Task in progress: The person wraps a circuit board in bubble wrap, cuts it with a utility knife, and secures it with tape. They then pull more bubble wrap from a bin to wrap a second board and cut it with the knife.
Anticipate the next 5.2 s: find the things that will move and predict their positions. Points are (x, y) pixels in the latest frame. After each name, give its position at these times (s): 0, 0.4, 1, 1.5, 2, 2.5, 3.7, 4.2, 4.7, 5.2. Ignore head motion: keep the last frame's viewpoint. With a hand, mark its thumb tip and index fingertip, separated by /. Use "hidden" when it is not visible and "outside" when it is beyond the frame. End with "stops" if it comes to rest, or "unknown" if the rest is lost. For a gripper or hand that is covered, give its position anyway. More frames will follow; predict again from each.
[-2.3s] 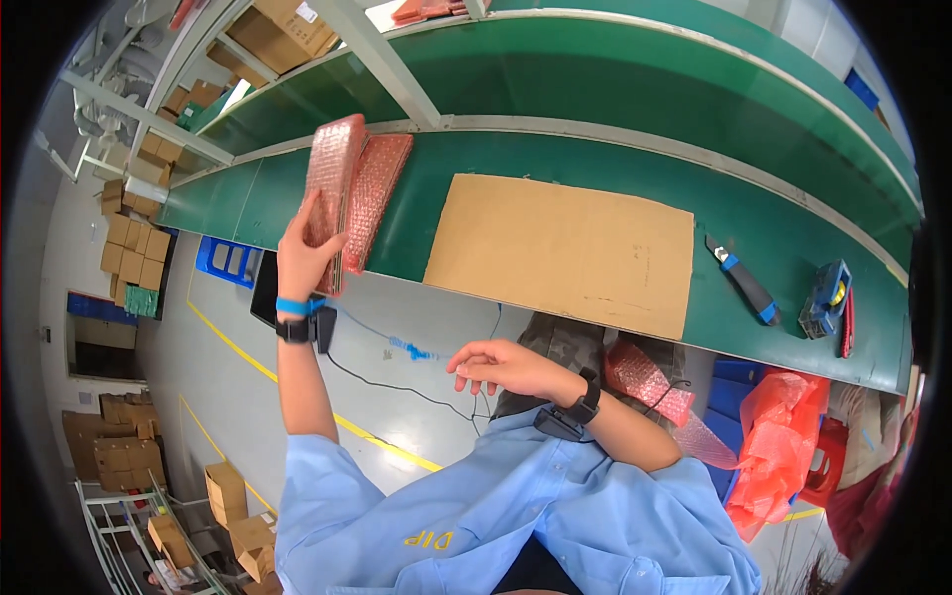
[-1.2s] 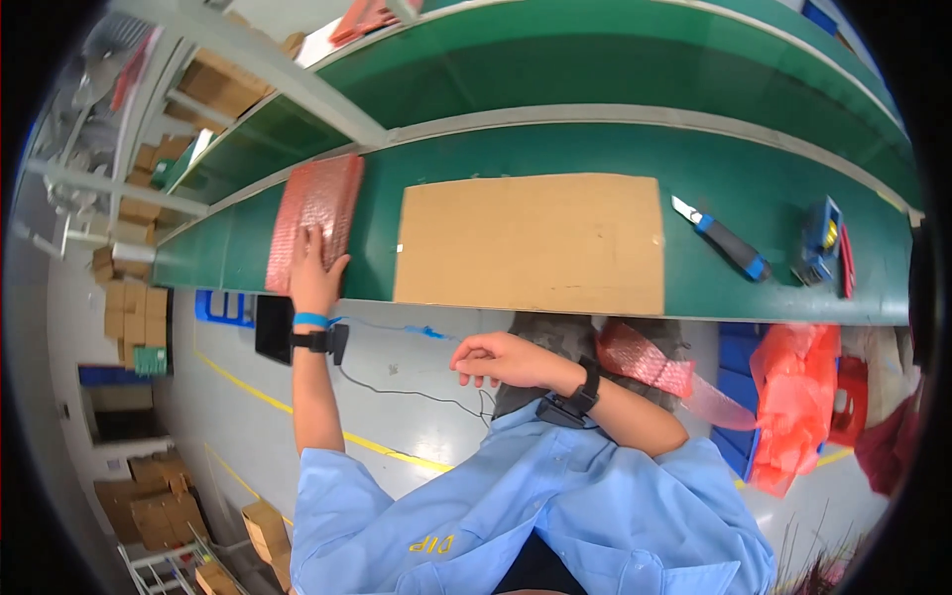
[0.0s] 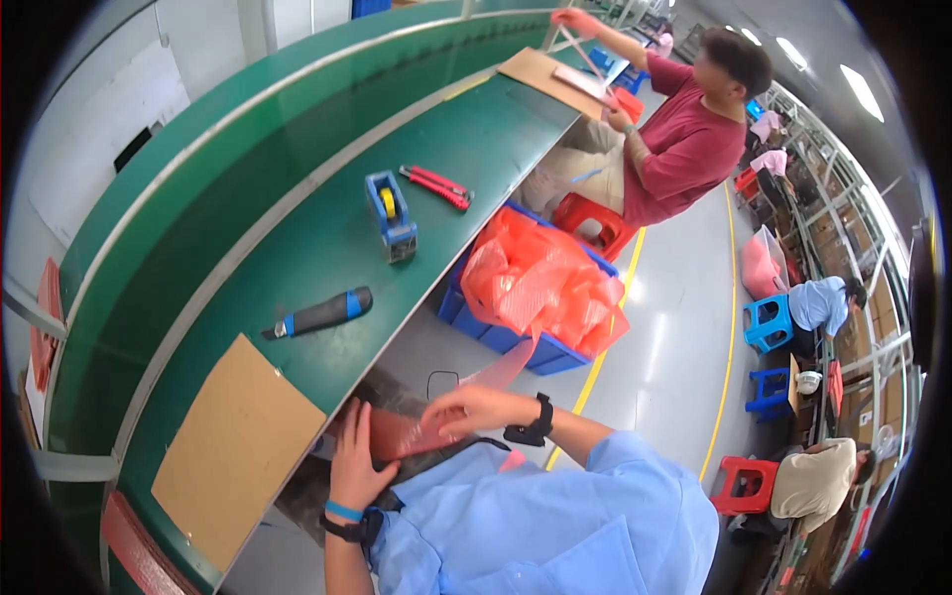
long pink bubble wrap strip: (416, 431) (415, 469) (388, 494) (334, 451) (333, 420) (328, 419) (385, 403) (461, 421) (397, 470) (312, 445)
left hand: (395, 457)/(370, 410) (402, 493)/(393, 473) (352, 551)/(352, 541) (173, 524)/(176, 531) (131, 455)/(120, 443) (141, 448)/(131, 423) (100, 511)/(86, 493) (106, 496)/(99, 477) (218, 453)/(215, 422) (290, 489)/(294, 454)
right hand: (441, 435)/(429, 426) (448, 447)/(435, 450) (452, 459)/(439, 446) (552, 327)/(555, 317) (716, 317)/(713, 322) (446, 416)/(441, 360) (560, 278)/(552, 279) (790, 358)/(787, 331) (634, 406)/(634, 412) (397, 415)/(370, 394)

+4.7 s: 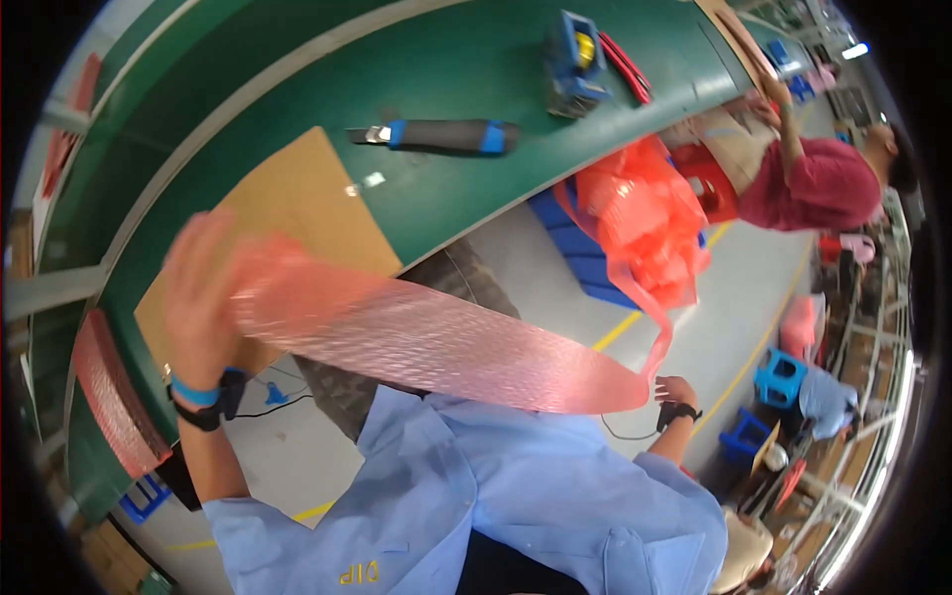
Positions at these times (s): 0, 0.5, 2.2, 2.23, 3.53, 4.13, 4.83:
long pink bubble wrap strip: (431, 342) (361, 295) (283, 343) (283, 343) (328, 310) (320, 260) (354, 275)
left hand: (231, 279)/(239, 238) (309, 340)/(332, 300) (274, 349)/(242, 257) (275, 351)/(243, 254) (303, 296)/(288, 189) (328, 315)/(303, 201) (324, 296)/(305, 184)
right hand: (660, 377)/(656, 382) (486, 293)/(466, 256) (429, 445)/(430, 432) (428, 445)/(430, 432) (471, 413)/(467, 401) (394, 328)/(362, 286) (501, 232)/(503, 226)

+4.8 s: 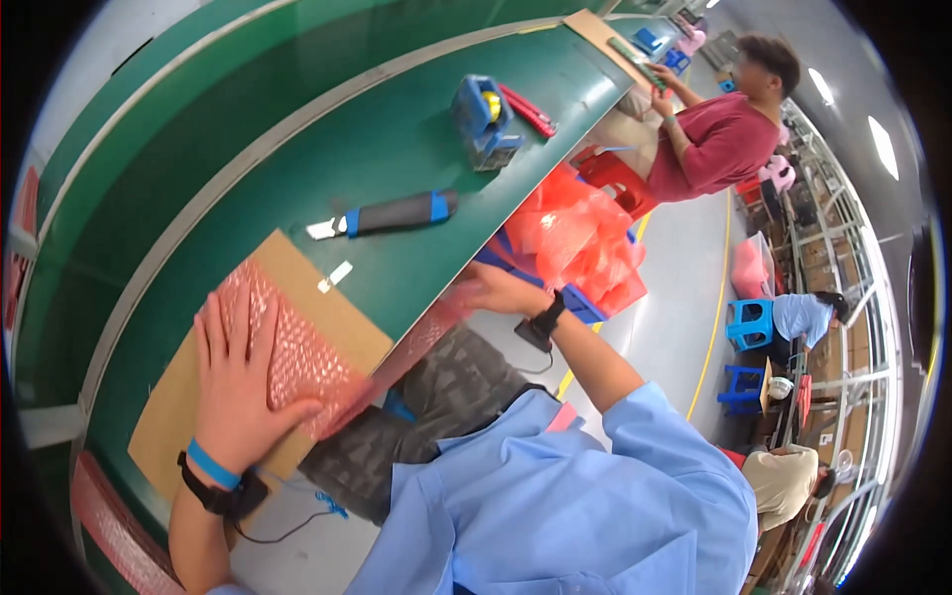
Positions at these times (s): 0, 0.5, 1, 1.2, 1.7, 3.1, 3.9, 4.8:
long pink bubble wrap strip: (335, 379) (366, 366) (361, 396) (352, 393) (384, 372) (337, 355) stops
blue and black utility knife: (387, 216) (387, 216) (387, 216) (387, 216) (387, 216) (340, 205) (295, 169) (302, 212)
right hand: (451, 300)/(450, 294) (542, 367)/(538, 360) (533, 443)/(524, 416) (545, 471)/(537, 447) (593, 471)/(589, 470) (373, 218)/(355, 183) (314, 185)/(308, 156) (326, 216)/(304, 205)

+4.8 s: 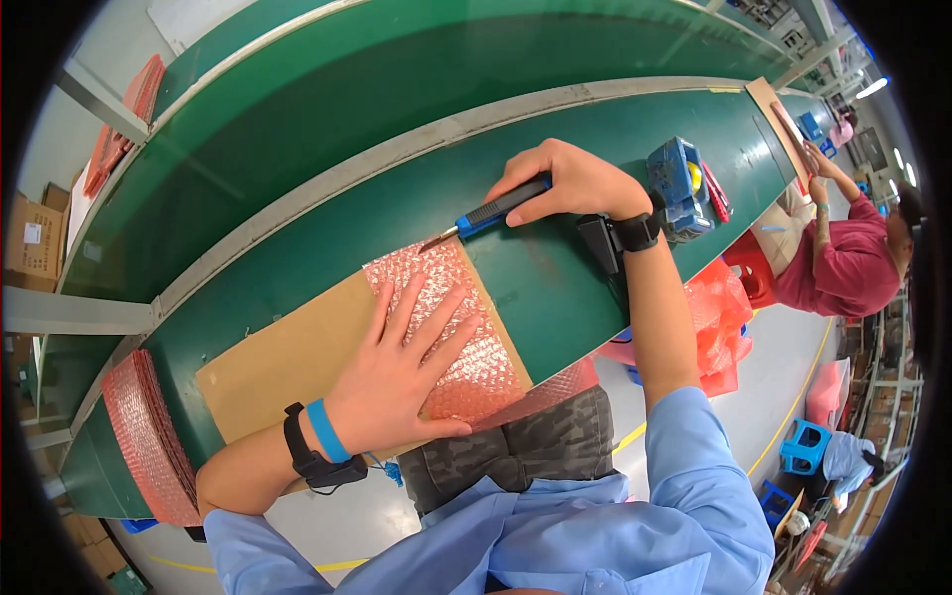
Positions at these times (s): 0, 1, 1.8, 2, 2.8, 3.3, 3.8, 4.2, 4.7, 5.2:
blue and black utility knife: (491, 210) (490, 213) (505, 119) (500, 124) (511, 131) (514, 131) (520, 131) (514, 126) (504, 127) (502, 126)
right hand: (513, 223)/(491, 200) (514, 225)/(494, 203) (512, 130)/(496, 127) (508, 132)/(491, 131) (515, 128)/(503, 135) (522, 127)/(509, 124) (528, 127)/(511, 122) (520, 123)/(500, 120) (514, 125)/(497, 123) (513, 119)/(502, 132)

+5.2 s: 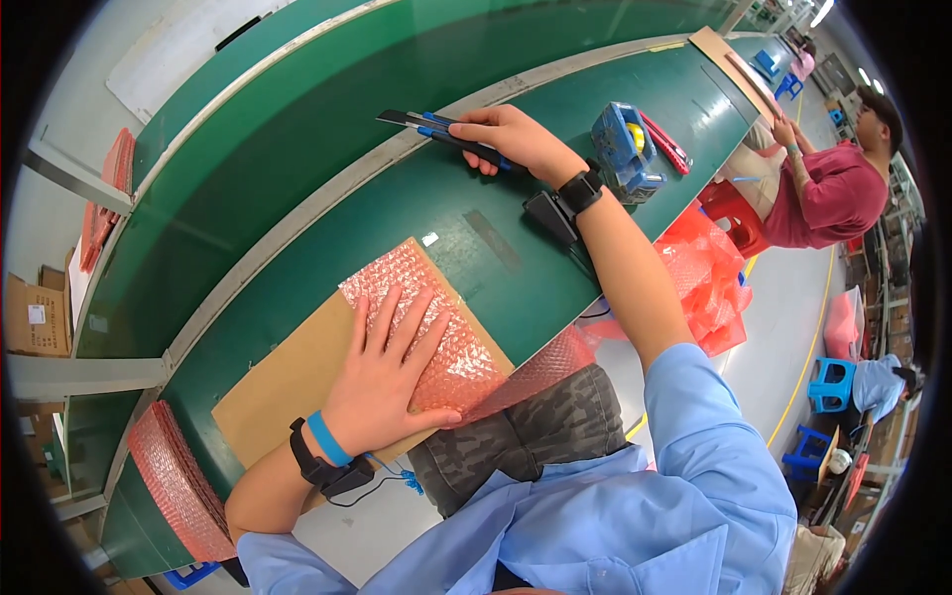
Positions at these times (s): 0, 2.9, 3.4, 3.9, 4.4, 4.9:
right hand: (453, 126)/(448, 141) (454, 133)/(447, 131) (450, 136)/(446, 138) (450, 131)/(444, 145) (455, 133)/(456, 154) (463, 135)/(461, 155)

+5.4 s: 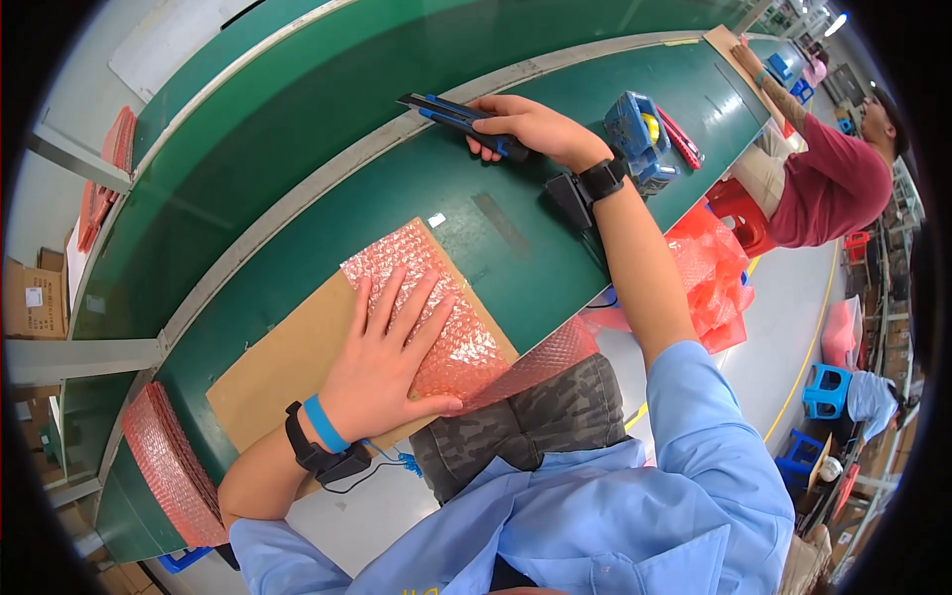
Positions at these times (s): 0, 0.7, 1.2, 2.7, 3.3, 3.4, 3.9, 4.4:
blue and black utility knife: (463, 122) (449, 126) (444, 132) (450, 111) (446, 110) (448, 110) (437, 115) (439, 123)
right hand: (471, 122)/(455, 122) (464, 126)/(451, 131) (460, 130)/(451, 128) (454, 113)/(436, 114) (451, 104)/(455, 135) (451, 103)/(462, 138) (445, 109)/(454, 140) (444, 119)/(457, 148)

